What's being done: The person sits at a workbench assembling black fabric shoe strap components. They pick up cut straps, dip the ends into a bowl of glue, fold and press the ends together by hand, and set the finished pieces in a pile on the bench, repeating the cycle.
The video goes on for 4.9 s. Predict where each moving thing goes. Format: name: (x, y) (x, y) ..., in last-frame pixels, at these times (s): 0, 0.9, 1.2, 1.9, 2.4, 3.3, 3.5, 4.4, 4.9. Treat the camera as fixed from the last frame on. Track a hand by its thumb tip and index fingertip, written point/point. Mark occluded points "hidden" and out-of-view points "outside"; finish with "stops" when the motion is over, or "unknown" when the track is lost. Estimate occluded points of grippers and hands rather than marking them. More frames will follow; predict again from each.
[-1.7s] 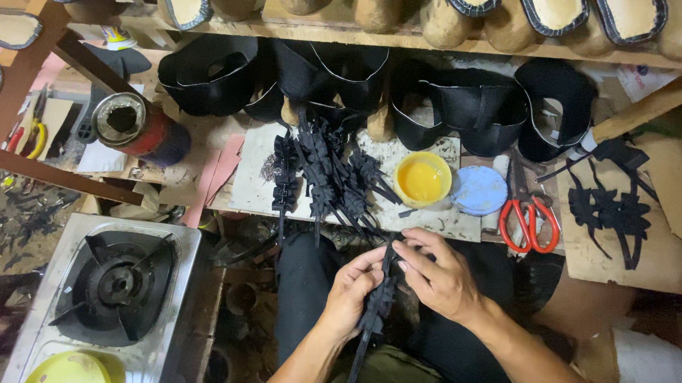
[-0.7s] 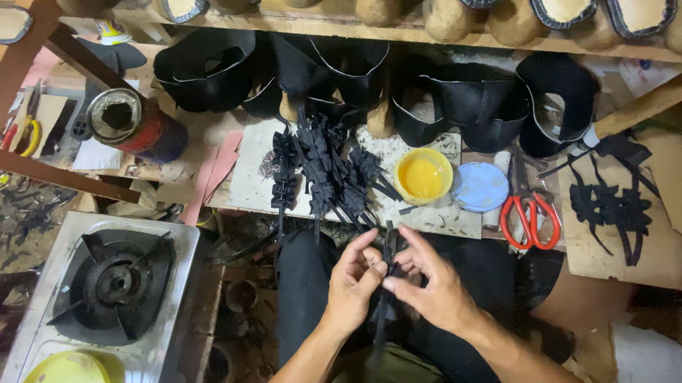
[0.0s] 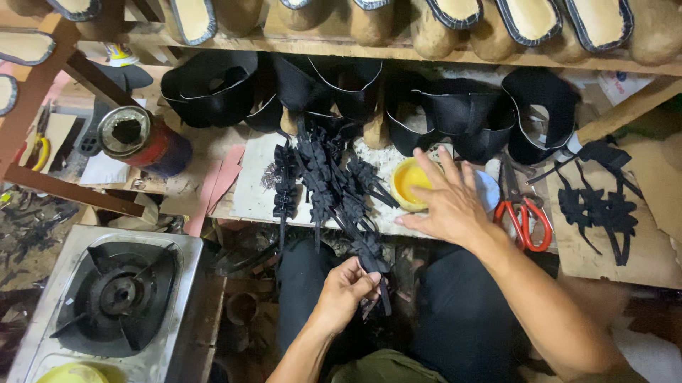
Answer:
black ruffled fabric strap: (369, 253) (360, 231) (356, 230) (357, 229) (423, 272) (647, 211) stops
black ruffled fabric strap: (285, 183) (285, 183) (285, 183) (285, 183) (285, 183) (285, 183) (285, 183) (284, 170) (344, 286)
left hand: (377, 274)/(376, 277) (373, 251)/(376, 246) (366, 246)/(369, 243) (366, 244)/(368, 239) (409, 289)/(412, 277) (294, 226)/(292, 217) (282, 185)/(273, 177) (288, 215)/(281, 220) (329, 261)/(325, 249)
right hand: (404, 224)/(413, 191) (408, 282)/(388, 270) (406, 281)/(393, 277) (408, 280)/(391, 271) (434, 271)/(445, 231) outside (623, 212)/(630, 198) (462, 227)/(460, 204) (412, 219)/(421, 197)

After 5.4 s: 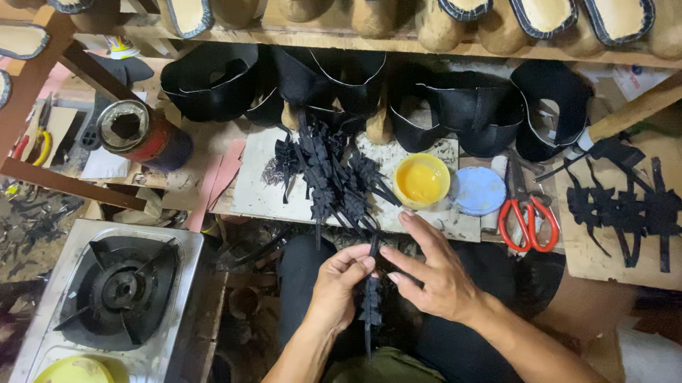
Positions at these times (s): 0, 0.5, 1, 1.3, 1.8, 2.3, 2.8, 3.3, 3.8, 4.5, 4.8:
black ruffled fabric strap: (371, 301) (378, 311) (373, 284) (382, 272) (380, 251) (366, 235) (372, 235) (381, 245) (481, 257) (643, 220) (641, 219)
left hand: (371, 262)/(375, 250) (377, 270)/(381, 251) (368, 262)/(364, 233) (370, 273)/(366, 245) (389, 288)/(391, 290) (367, 255)/(373, 259) (375, 254)/(381, 257) (386, 266)/(391, 273) (420, 314)/(424, 303) (366, 283)/(370, 276) (318, 209)/(315, 202)
right hand: (395, 274)/(383, 248) (405, 266)/(383, 252) (388, 286)/(395, 237) (393, 269)/(407, 215) (395, 244)/(402, 202) (405, 252)/(404, 240) (403, 285)/(384, 269) (416, 272)/(414, 241) (486, 270)/(505, 231) (621, 220)/(645, 197) (578, 222)/(592, 200)

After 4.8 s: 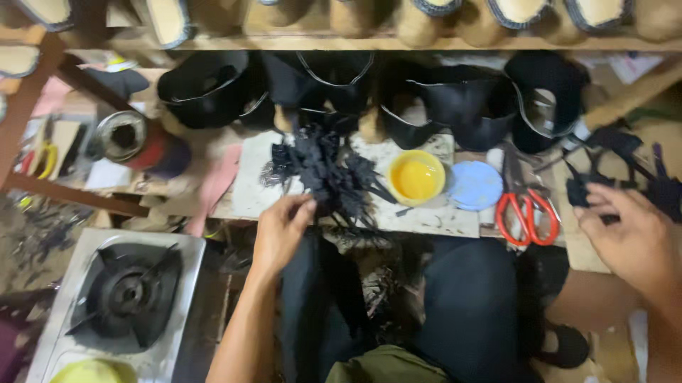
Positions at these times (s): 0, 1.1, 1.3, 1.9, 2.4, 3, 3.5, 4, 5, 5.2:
black ruffled fabric strap: hidden (344, 302) (354, 304) (362, 312) (365, 273) (382, 256) (358, 222) (363, 215) (425, 256) (607, 207)
left hand: (312, 208)/(310, 201) (350, 261)/(350, 252) (360, 265)/(363, 249) (372, 274)/(378, 245) (369, 260)/(360, 230) (383, 288)/(380, 291) (362, 251)/(356, 258) (372, 240)/(370, 249) (426, 300)/(424, 299) (376, 292)/(380, 281)
right hand: (578, 212)/(591, 188) (413, 215)/(423, 197) (410, 228)/(414, 220) (396, 262)/(375, 248) (376, 283)/(386, 220) (384, 247)/(389, 190) (404, 225)/(412, 216) (402, 278)/(378, 264) (436, 277)/(455, 218) (603, 223)/(654, 192)

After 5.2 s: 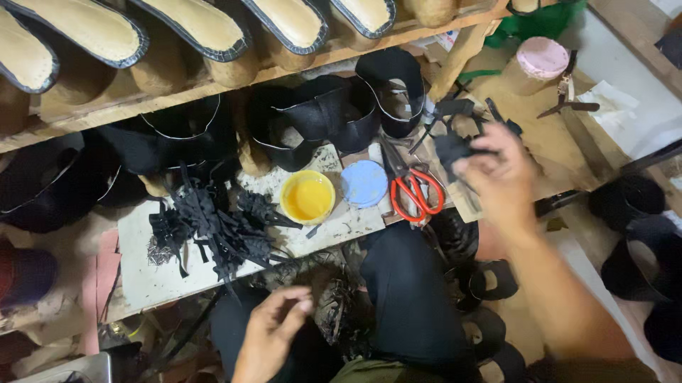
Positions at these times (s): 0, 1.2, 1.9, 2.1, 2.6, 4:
black ruffled fabric strap: hidden (193, 176) (283, 301) (291, 317) (292, 323) (289, 261)
left hand: (307, 306)/(309, 293) (195, 172)/(175, 169) (274, 261)/(273, 255) (280, 279)/(281, 264) (287, 282)/(289, 256) (298, 289)/(299, 293)
right hand: (457, 168)/(481, 131) (410, 169)/(413, 148) (310, 220)/(304, 188) (309, 216)/(308, 194) (303, 267)/(275, 254) (295, 234)/(288, 197)

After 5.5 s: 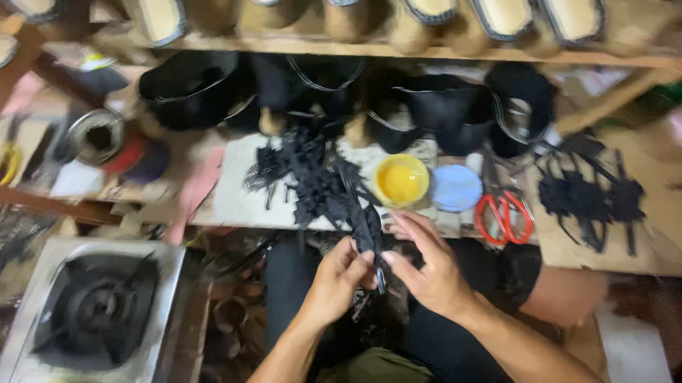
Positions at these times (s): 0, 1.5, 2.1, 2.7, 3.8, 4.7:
black ruffled fabric strap: hidden hidden (292, 138) (342, 280) (351, 320) (366, 258)
left hand: (368, 253)/(371, 257) (300, 167)/(292, 166) (295, 120)/(272, 98) (337, 245)/(337, 239) (355, 279)/(365, 248) (360, 276)/(359, 260)
right hand: (391, 257)/(397, 218) (551, 212)/(565, 197) (493, 230)/(495, 209) (392, 219)/(393, 186) (386, 253)/(366, 242) (369, 264)/(385, 201)

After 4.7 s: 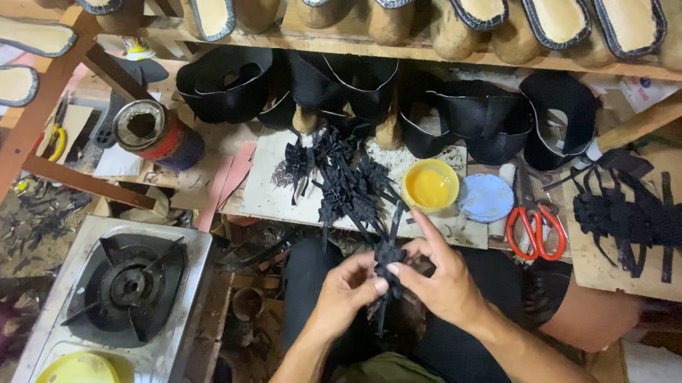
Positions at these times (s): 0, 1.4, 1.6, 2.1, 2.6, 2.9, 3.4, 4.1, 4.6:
black ruffled fabric strap: (388, 266) (369, 223) (367, 222) (400, 260) outside (680, 244) hidden hidden hidden
black ruffled fabric strap: (298, 161) (298, 161) (298, 161) (298, 161) (298, 161) (298, 161) (298, 161) (301, 156) (366, 252)
left hand: (382, 284)/(381, 267) (373, 248)/(371, 258) (370, 248)/(371, 255) (410, 292)/(408, 300) (364, 289)/(371, 282) (366, 287)/(373, 281) (328, 208)/(326, 203) (298, 137)/(296, 121) (369, 250)/(369, 246)
right hand: (393, 273)/(413, 210) (408, 291)/(388, 278) (408, 290)/(390, 285) (419, 275)/(439, 228) outside outside (630, 226)/(659, 205) (566, 255)/(580, 217) (411, 261)/(419, 220)

